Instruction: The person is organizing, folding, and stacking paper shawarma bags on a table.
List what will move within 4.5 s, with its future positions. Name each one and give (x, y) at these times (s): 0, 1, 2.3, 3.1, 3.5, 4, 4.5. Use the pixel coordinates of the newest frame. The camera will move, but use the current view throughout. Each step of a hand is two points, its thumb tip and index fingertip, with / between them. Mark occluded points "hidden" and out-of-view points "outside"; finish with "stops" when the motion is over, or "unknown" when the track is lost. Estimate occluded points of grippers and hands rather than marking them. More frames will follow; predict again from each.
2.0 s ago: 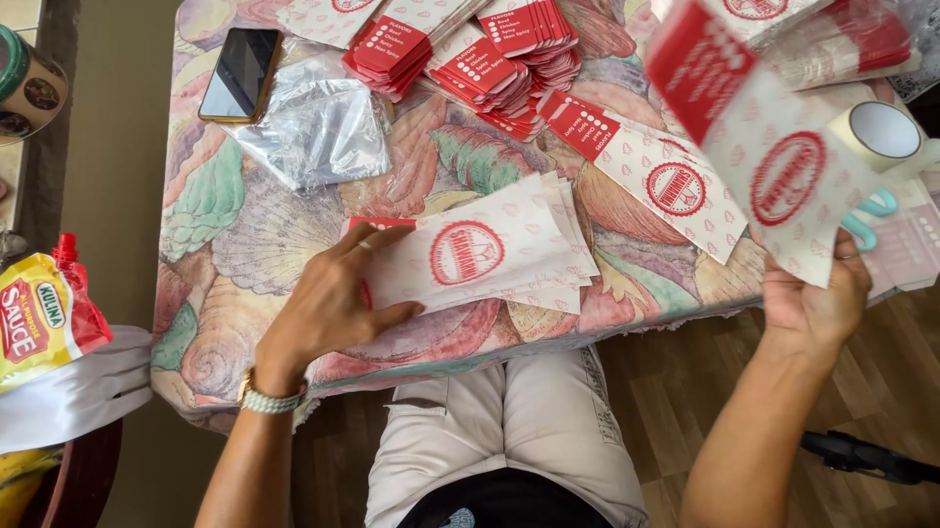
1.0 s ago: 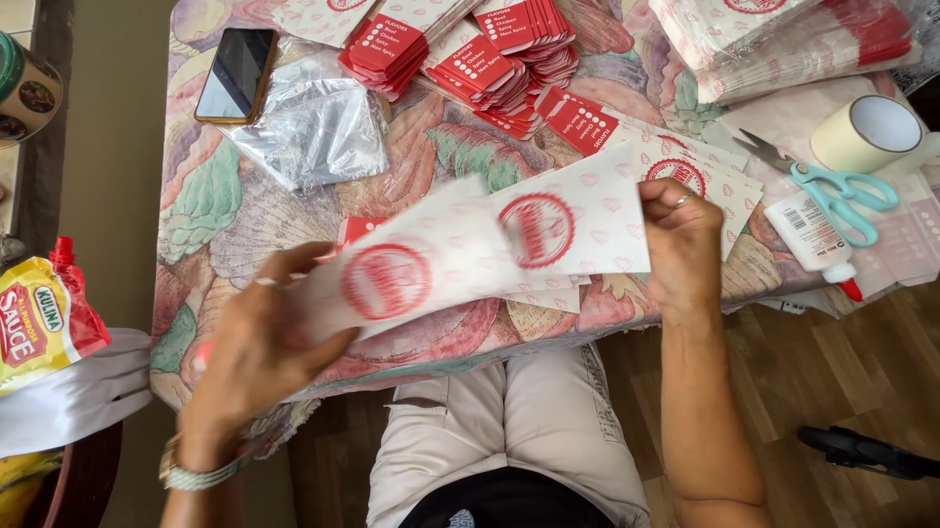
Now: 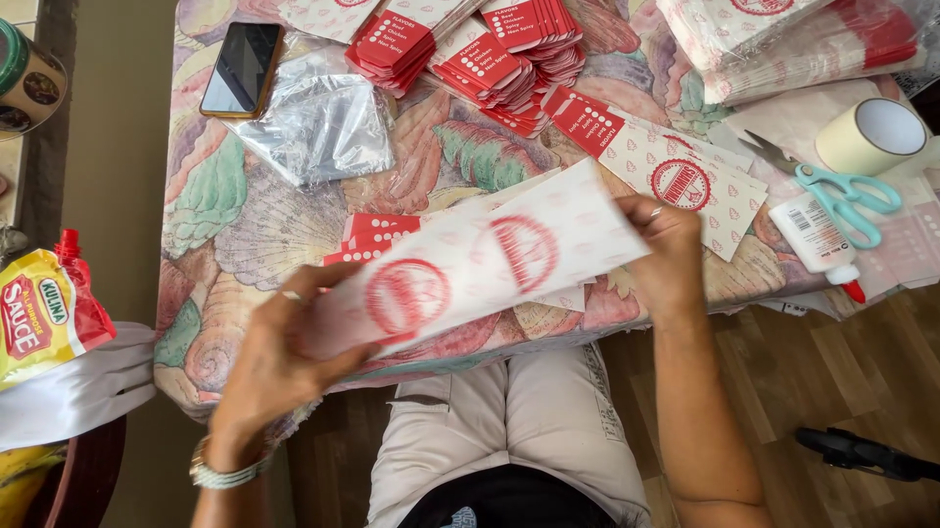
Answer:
red and white paper shawarma bag: (399, 298) (480, 262) hidden hidden hidden hidden hidden
red and white paper shawarma bag: (654, 166) (659, 161) (480, 249) (417, 296) (150, 301) (440, 306) (385, 328)
red and white paper shawarma bag: hidden hidden hidden (567, 229) (488, 220) (457, 227) (457, 227)
left hand: (376, 352)/(360, 273) (473, 313)/(468, 229) (450, 301)/(435, 217) (368, 353)/(359, 267) (136, 395)/(73, 324) (386, 366)/(381, 283) (339, 389)/(332, 309)
right hand: (592, 216)/(597, 210) (681, 218)/(682, 206) (657, 186)/(625, 168) (597, 212)/(603, 191) (598, 219)/(605, 200) (566, 259)/(571, 233) (587, 242)/(597, 207)

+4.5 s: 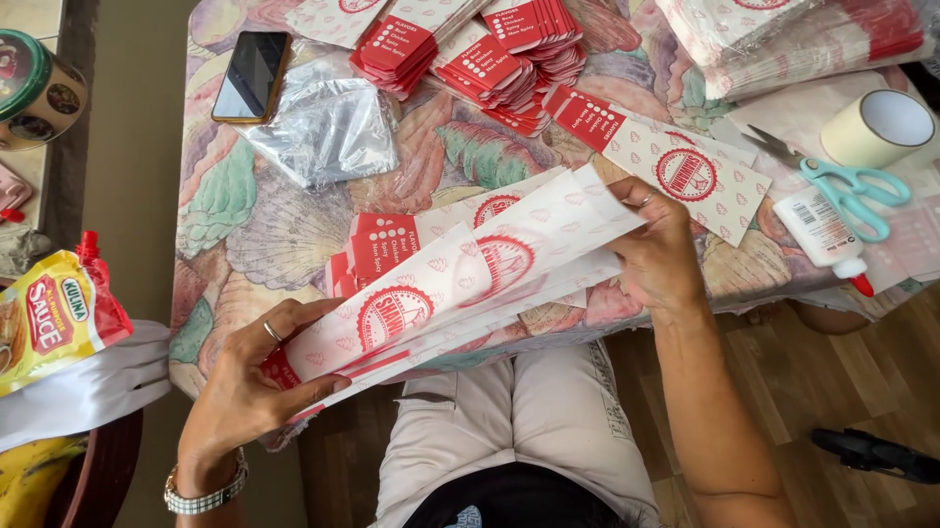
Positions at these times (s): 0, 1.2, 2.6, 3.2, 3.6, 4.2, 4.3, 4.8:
red and white paper shawarma bag: (514, 252) (575, 198) hidden hidden hidden hidden hidden hidden
red and white paper shawarma bag: hidden hidden (555, 194) (498, 242) (493, 235) (489, 218) hidden hidden
red and white paper shawarma bag: hidden hidden (649, 136) (657, 154) (650, 162) (562, 289) (526, 282) (485, 254)
left hand: (346, 381)/(339, 303) (492, 319)/(489, 178) (411, 294)/(359, 233) (466, 295)/(465, 193) (482, 308)/(479, 189) (480, 209)/(527, 208) (531, 273)/(529, 188) (461, 307)/(481, 193)
right hand: (589, 237)/(599, 202) (693, 183)/(695, 160) (676, 185)/(680, 184) (665, 212)/(682, 183) (739, 176)/(731, 175) (637, 163)/(611, 158) (547, 174)/(549, 168) (572, 199)/(586, 166)

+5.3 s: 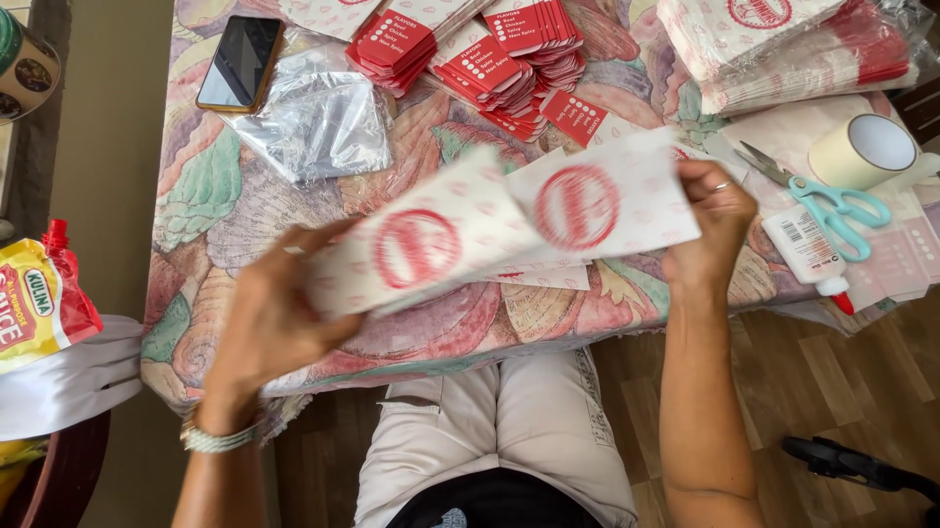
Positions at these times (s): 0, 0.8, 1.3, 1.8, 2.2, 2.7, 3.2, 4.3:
red and white paper shawarma bag: (408, 252) (481, 249) (278, 215) (447, 254) (456, 277) (203, 240) (445, 266) hidden
red and white paper shawarma bag: hidden hidden hidden hidden hidden hidden (571, 215) (627, 200)
left hand: (358, 315)/(354, 221) (439, 311)/(436, 212) (259, 294)/(210, 229) (402, 320)/(393, 238) (404, 337)/(398, 253) (197, 343)/(129, 288) (391, 320)/(383, 242) (510, 304)/(460, 117)
right hand: (657, 182)/(670, 167) (586, 212)/(596, 191) (649, 202)/(668, 197) (598, 196)/(589, 193) (571, 227)/(580, 212) (612, 205)/(621, 206) (575, 225)/(589, 205) (747, 213)/(751, 187)

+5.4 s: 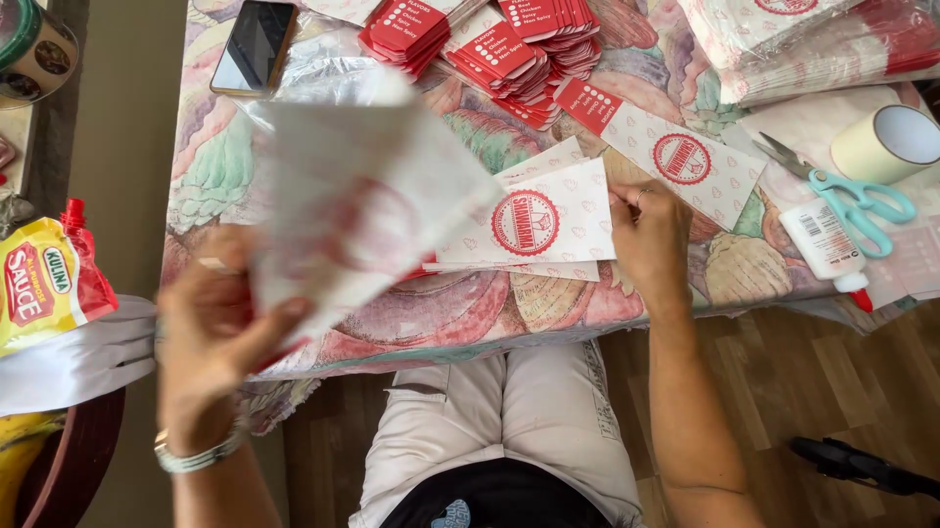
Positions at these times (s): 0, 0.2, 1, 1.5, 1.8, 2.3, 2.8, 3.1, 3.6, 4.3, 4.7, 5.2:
red and white paper shawarma bag: (352, 227) (469, 259) (201, 241) (464, 282) (389, 280) (470, 222) hidden hidden hidden hidden hidden hidden
red and white paper shawarma bag: hidden hidden (502, 201) (472, 200) (472, 200) hidden hidden hidden hidden hidden hidden hidden
red and white paper shawarma bag: hidden hidden hidden hidden (550, 219) (734, 92) (542, 215) (511, 247) (466, 265) (410, 219) (476, 225) hidden
red and white paper shawarma bag: hidden hidden hidden hidden hidden hidden hidden hidden hidden (796, 99) (709, 111) (488, 220)
left hand: (302, 302)/(283, 263) (421, 311)/(419, 227) (233, 324)/(206, 317) (418, 338)/(412, 245) (354, 339)/(336, 257) (432, 274)/(427, 190) (540, 294)/(498, 177) (469, 295)/(448, 222) (411, 319)/(404, 255) (363, 287)/(356, 224) (475, 287)/(464, 208) (426, 244)/(368, 153)
right hand: (616, 200)/(609, 187) (593, 208)/(593, 195) (618, 195)/(620, 186) (574, 240)/(579, 217) (633, 199)/(654, 183) (750, 189)/(779, 161) (654, 205)/(671, 183) (637, 209)/(651, 197) (564, 232)/(580, 186) (858, 178)/(875, 177) (763, 189)/(765, 183) (597, 196)/(616, 192)

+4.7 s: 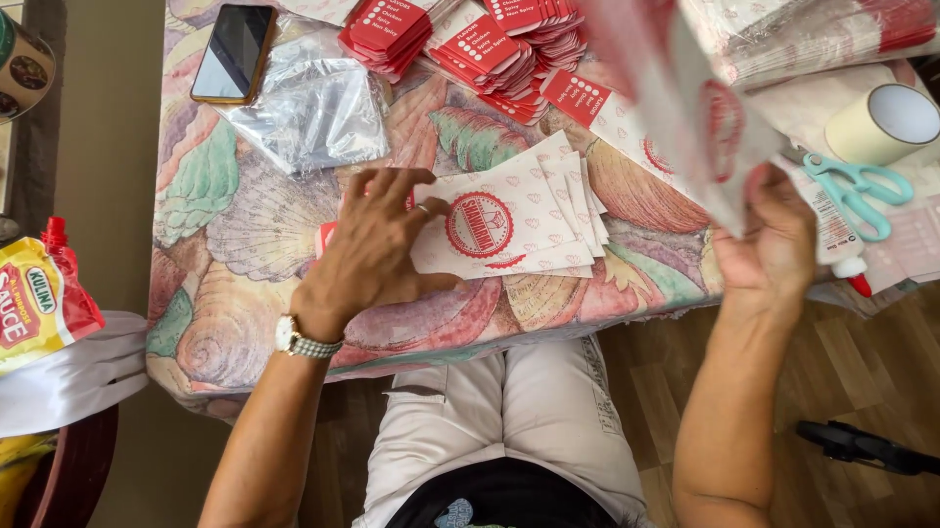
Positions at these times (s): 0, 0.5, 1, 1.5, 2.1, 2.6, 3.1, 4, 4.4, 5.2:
red and white paper shawarma bag: (693, 103) (473, 224) (473, 224) hidden hidden hidden hidden hidden hidden hidden
red and white paper shawarma bag: (632, 132) (632, 132) (645, 134) (467, 193) (439, 206) (439, 206) hidden hidden hidden hidden
red and white paper shawarma bag: hidden hidden hidden hidden (466, 19) (516, 108) (497, 211) (472, 194) (467, 202) (379, 245)
left hand: (464, 291)/(449, 211) (409, 252)/(344, 161) (449, 288)/(455, 173) (481, 243)/(449, 185) (464, 255)/(436, 233) (403, 207)/(369, 162) (417, 239)/(435, 214) (435, 272)/(416, 149) (428, 265)/(415, 161) (341, 308)/(321, 226)
right hand: (754, 179)/(756, 172) (586, 192)/(605, 187) (700, 172)/(694, 164) (523, 223)/(522, 213) (472, 31)/outside (471, 157)/(473, 156) (463, 225)/(456, 208) (572, 165)/(578, 138) (575, 168)/(582, 148) (584, 180)/(593, 168)

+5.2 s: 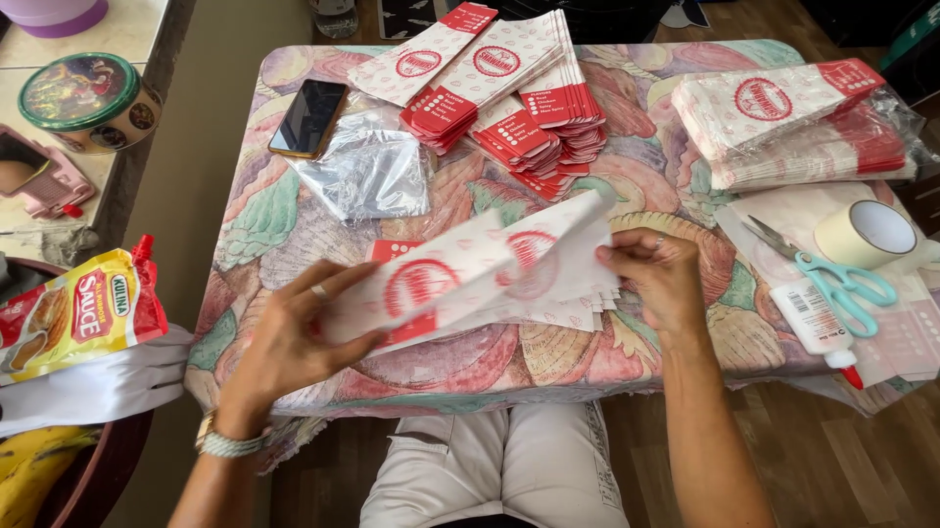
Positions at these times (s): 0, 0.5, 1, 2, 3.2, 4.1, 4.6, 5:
stack of red and white shawarma bags: (482, 79) (482, 79) (482, 79) (482, 79) (482, 79) (473, 33) (479, 7) outside
red and white paper shawarma bag: (414, 290) (302, 268) (457, 262) (368, 221) (496, 275) stops
red and white paper shawarma bag: (526, 264) (494, 274) hidden hidden hidden hidden hidden hidden
left hand: (384, 339)/(380, 267) (259, 338)/(221, 263) (421, 311)/(416, 232) (326, 275)/(304, 197) (455, 121)/(455, 95) (461, 111)/(445, 102) (439, 83)/(452, 89) (447, 114)/(431, 114)
right hand: (600, 253)/(609, 245) (601, 281)/(599, 267) (623, 266)/(621, 264) (618, 266)/(612, 257) (623, 255)/(627, 244) (618, 260)/(619, 248) (618, 260)/(618, 251) (634, 233)/(635, 219)

